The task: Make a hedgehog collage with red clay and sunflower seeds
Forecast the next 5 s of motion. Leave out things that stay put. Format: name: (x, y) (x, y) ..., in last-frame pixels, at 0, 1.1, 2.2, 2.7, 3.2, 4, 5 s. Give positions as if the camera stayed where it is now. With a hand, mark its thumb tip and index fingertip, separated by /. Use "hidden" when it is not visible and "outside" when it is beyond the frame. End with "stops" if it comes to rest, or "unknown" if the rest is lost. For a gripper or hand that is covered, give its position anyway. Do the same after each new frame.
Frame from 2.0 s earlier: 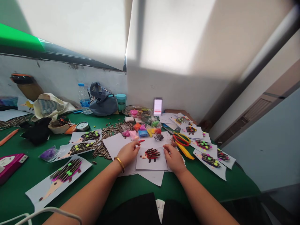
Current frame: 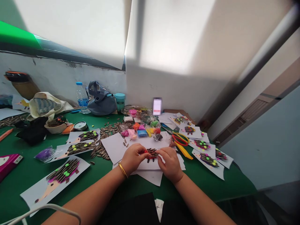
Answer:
small red clay piece: (149, 154) (151, 158) (153, 159) (154, 160) (152, 162) (152, 157) (153, 157)
left hand: (150, 153)/(148, 155) (154, 160)/(150, 161) (153, 157)/(151, 165) (153, 161)/(153, 162) (151, 162)/(153, 164) (152, 157)/(152, 157) (150, 155)/(150, 154)
right hand: (159, 157)/(155, 152) (153, 161)/(153, 156) (155, 160)/(152, 159) (155, 161)/(153, 160) (157, 163)/(155, 164) (155, 160)/(152, 159) (156, 159)/(154, 157)

